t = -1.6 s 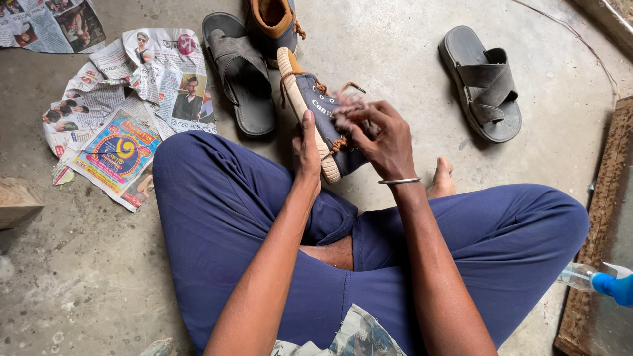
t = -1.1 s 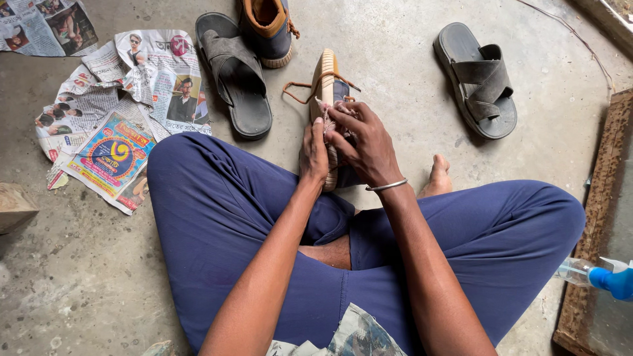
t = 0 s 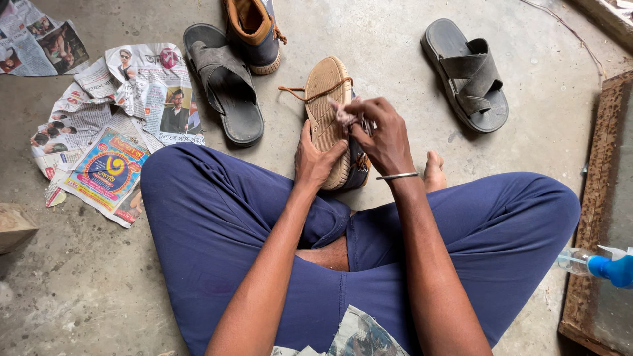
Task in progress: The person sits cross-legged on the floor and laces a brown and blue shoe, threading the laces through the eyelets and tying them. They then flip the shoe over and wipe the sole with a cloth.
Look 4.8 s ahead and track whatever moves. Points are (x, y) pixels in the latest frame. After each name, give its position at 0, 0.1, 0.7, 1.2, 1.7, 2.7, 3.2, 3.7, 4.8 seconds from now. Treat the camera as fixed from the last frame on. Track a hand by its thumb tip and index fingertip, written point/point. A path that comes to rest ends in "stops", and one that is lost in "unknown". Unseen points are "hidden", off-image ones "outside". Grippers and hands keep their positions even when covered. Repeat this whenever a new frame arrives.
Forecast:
small pinkish cloth rag: (345, 115) (348, 109) (330, 125) (339, 121) (333, 102) (334, 87) (389, 114) (339, 114) (340, 124)
left hand: (345, 144)/(304, 121) (345, 144)/(304, 120) (343, 146)/(305, 119) (356, 146)/(306, 117) (357, 142)/(300, 116) (352, 146)/(302, 118) (348, 142)/(297, 115) (350, 141)/(305, 117) (359, 142)/(309, 117)
right hand: (353, 122)/(348, 108) (356, 119)/(352, 96) (338, 132)/(338, 125) (351, 120)/(355, 116) (340, 106)/(339, 99) (315, 126)/(309, 118) (392, 118)/(391, 99) (345, 119)/(341, 106) (348, 126)/(348, 113)

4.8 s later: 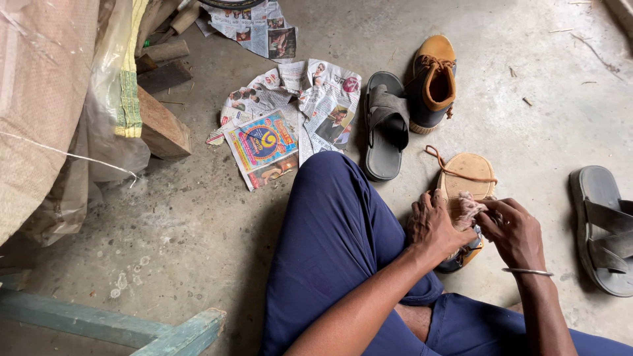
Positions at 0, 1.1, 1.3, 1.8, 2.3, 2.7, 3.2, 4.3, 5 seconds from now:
brown and blue canvas shoe: (465, 203) (464, 203) (465, 205) (462, 211) (460, 216) (458, 214) (461, 212) stops
small pinkish cloth rag: (468, 211) (455, 211) (455, 213) (476, 209) (471, 208) (475, 203) (481, 206) (477, 208) (486, 196)
left hand: (476, 235)/(436, 188) (476, 238)/(434, 189) (475, 240)/(435, 190) (469, 242)/(439, 191) (466, 247)/(438, 194) (467, 248)/(435, 195) (473, 245)/(438, 193) (472, 240)/(438, 192) (467, 240)/(437, 190)
right hand: (477, 216)/(481, 206) (472, 208)/(470, 201) (469, 219)/(471, 207) (484, 220)/(489, 209) (482, 213)/(485, 206) (478, 210)/(483, 207) (487, 210)/(493, 207) (476, 220)/(489, 213) (486, 201)/(494, 199)

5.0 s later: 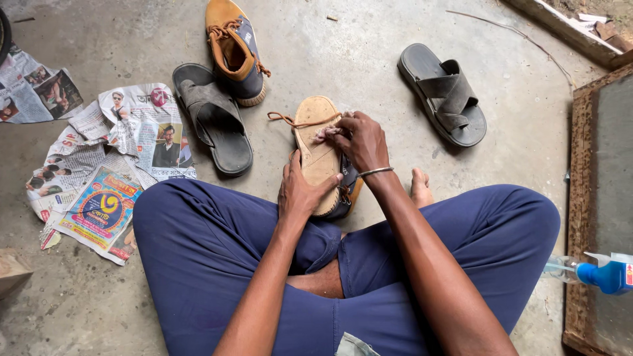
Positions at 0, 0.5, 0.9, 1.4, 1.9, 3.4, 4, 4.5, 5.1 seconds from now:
small pinkish cloth rag: (328, 133) (326, 153) (329, 143) (329, 142) (329, 145) (322, 160) (336, 149) (341, 140) (340, 138)
right hand: (329, 138)/(337, 131) (330, 157)/(332, 147) (332, 145)/(335, 136) (331, 148)/(335, 139) (331, 150)/(335, 140) (324, 165)/(328, 154) (342, 153)/(342, 143) (341, 144)/(342, 134) (339, 142)/(343, 133)

